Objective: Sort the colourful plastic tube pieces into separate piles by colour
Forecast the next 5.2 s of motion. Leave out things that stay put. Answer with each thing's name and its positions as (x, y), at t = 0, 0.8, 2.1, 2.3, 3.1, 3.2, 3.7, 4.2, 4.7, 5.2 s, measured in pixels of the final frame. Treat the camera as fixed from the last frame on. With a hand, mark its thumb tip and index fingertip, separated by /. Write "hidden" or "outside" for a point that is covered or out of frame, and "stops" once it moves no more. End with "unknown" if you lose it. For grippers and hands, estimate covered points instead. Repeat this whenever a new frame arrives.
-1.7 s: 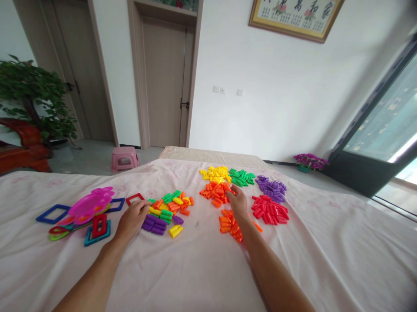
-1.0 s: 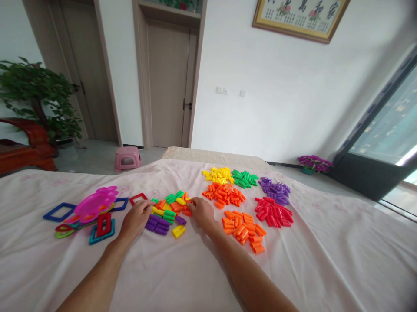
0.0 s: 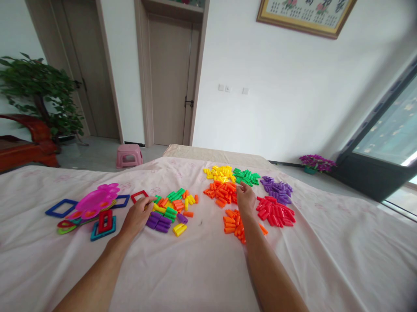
orange tube block: (179, 205) (179, 206) (251, 213) stops
orange tube piece: hidden hidden (180, 208) (180, 208) (240, 217) (240, 211) (238, 208) (238, 208) (239, 206) (238, 187)
right hand: (239, 186)/(241, 182) (182, 209)/(178, 205) (193, 204)/(185, 201) (181, 211)/(178, 207) (243, 224)/(235, 209) (249, 220)/(243, 208) (255, 212)/(253, 205) (240, 194)/(238, 183) (236, 210)/(242, 205) (238, 190)/(240, 186)

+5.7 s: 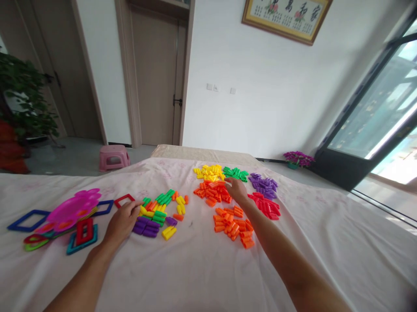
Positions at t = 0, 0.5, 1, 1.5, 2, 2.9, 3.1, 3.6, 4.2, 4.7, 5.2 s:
yellow double tube piece: (181, 209) (180, 206) (186, 200) (212, 170) hidden hidden hidden hidden hidden hidden hidden
yellow double tube piece: (180, 200) (180, 200) (180, 200) (180, 200) (179, 199) (191, 191) (206, 170) hidden hidden hidden hidden
orange single tube piece: (186, 199) (186, 199) (186, 199) (186, 199) (186, 199) (186, 199) (186, 199) (186, 199) (186, 199) (186, 199) (193, 193)
orange tube piece: (175, 196) (175, 196) (175, 196) (175, 196) (175, 196) (175, 196) (175, 196) (175, 196) (226, 199) hidden hidden
right hand: (227, 184)/(225, 180) (180, 210)/(183, 208) (186, 205)/(186, 196) (213, 172)/(213, 165) (178, 203)/(180, 197) (192, 193)/(192, 191) (205, 172)/(207, 167) (173, 199)/(171, 188) (225, 204)/(222, 197) (202, 202)/(199, 199) (195, 195)/(193, 193)

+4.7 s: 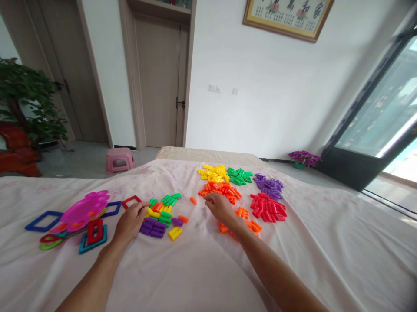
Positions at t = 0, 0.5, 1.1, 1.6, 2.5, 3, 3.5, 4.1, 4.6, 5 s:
orange single tube piece: (183, 218) (183, 218) (182, 217) (210, 184) hidden hidden hidden hidden hidden hidden
green tube block: (176, 197) (176, 197) (176, 197) (176, 197) (188, 193) (243, 181) hidden hidden hidden hidden
yellow double tube piece: hidden hidden hidden hidden (176, 211) (176, 211) (176, 211) (176, 211) (220, 194) hidden
purple triple tube piece: (158, 230) (158, 230) (158, 230) (162, 228) (172, 222) stops
purple triple tube piece: (147, 226) (147, 226) (147, 226) (155, 226) (158, 223) stops
left hand: (145, 207)/(150, 205) (145, 207)/(150, 205) (147, 207)/(150, 203) (161, 241)/(160, 201) (147, 208)/(147, 203) (148, 208)/(150, 205) stops
right hand: (207, 203)/(204, 200) (200, 196)/(197, 195) (184, 223)/(179, 216) (211, 194)/(208, 187) (194, 193)/(193, 193) (241, 182)/(241, 185) unknown

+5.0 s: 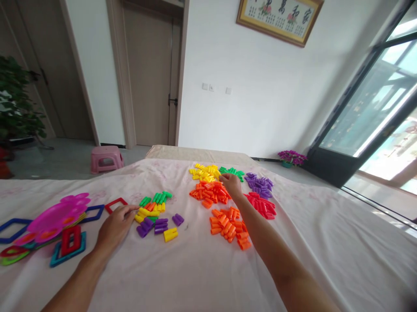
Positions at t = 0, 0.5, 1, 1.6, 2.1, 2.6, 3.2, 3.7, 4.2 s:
yellow double tube piece: (160, 207) (160, 207) (160, 207) (155, 202) (186, 181) (193, 175) hidden hidden hidden
yellow single tube piece: hidden (153, 213) (153, 213) (153, 213) (153, 213) (153, 213) (152, 209) (181, 187) hidden
left hand: (135, 210)/(138, 207) (136, 209)/(139, 206) (135, 209)/(139, 206) (139, 212)/(146, 204) (139, 209)/(144, 205) stops

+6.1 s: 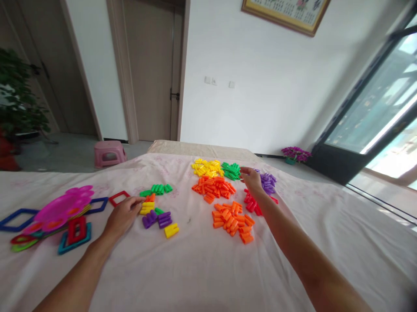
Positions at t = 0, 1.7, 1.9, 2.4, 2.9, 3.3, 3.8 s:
purple triple tube piece: (164, 219) (254, 176) hidden hidden hidden hidden hidden
purple triple tube piece: (149, 219) (149, 219) (149, 219) (150, 220) (149, 228) stops
green double tube piece: (159, 211) (159, 211) (159, 211) (161, 212) (169, 214) (208, 172) (229, 167)
right hand: (241, 175)/(240, 171) (249, 177)/(249, 174) (218, 187)/(215, 184) (150, 222)/(155, 210) (172, 218)/(168, 210) (209, 176)/(207, 170) (231, 168)/(231, 161)

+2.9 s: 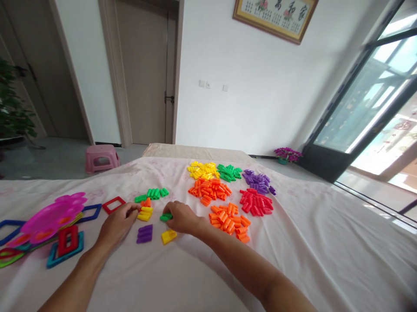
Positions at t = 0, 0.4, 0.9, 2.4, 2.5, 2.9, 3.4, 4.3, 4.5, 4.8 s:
green double tube piece: (166, 218) (204, 174) (225, 169) hidden hidden hidden hidden hidden hidden hidden
green tube piece: (164, 192) (164, 192) (164, 192) (164, 192) (164, 192) (165, 192) (170, 193) (237, 174) hidden hidden
right hand: (169, 222)/(165, 213) (205, 178)/(204, 172) (226, 170)/(226, 163) unknown

